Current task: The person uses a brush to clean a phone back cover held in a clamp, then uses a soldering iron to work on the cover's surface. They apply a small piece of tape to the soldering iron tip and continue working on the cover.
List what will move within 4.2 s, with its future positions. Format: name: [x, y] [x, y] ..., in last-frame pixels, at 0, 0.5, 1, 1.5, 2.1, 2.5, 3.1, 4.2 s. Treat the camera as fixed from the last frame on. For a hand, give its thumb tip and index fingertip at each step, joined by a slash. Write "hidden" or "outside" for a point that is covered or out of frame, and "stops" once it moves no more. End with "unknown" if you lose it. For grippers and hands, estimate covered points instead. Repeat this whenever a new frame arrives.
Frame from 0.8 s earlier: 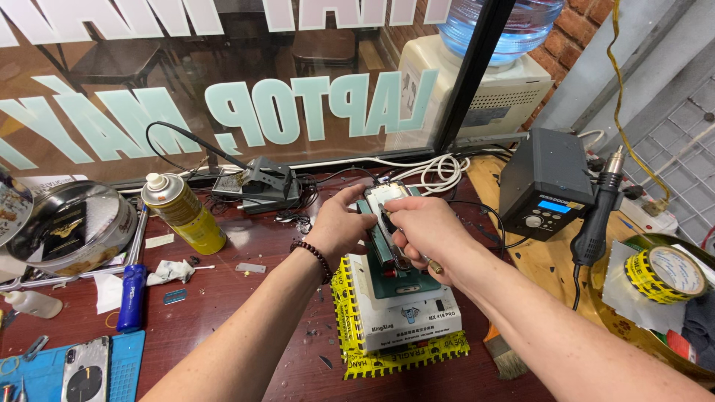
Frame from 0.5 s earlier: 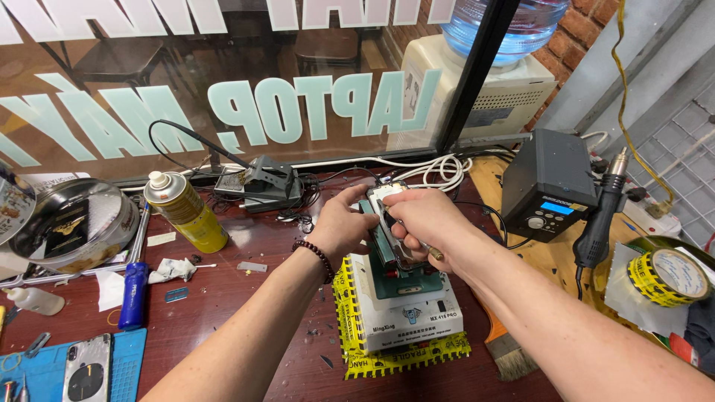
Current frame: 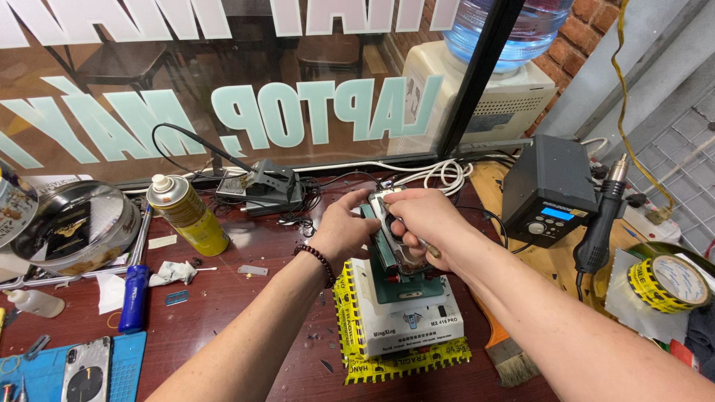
slim metal-handled scraper knife: [425, 243] [435, 248] [434, 240] [433, 244] [440, 266] [433, 263] [434, 259] [442, 255]
right hand: [395, 214]/[382, 201] [406, 212]/[393, 201] [406, 210]/[393, 199] [403, 211]/[391, 200] [408, 224]/[396, 211] [404, 224]/[391, 210] stops

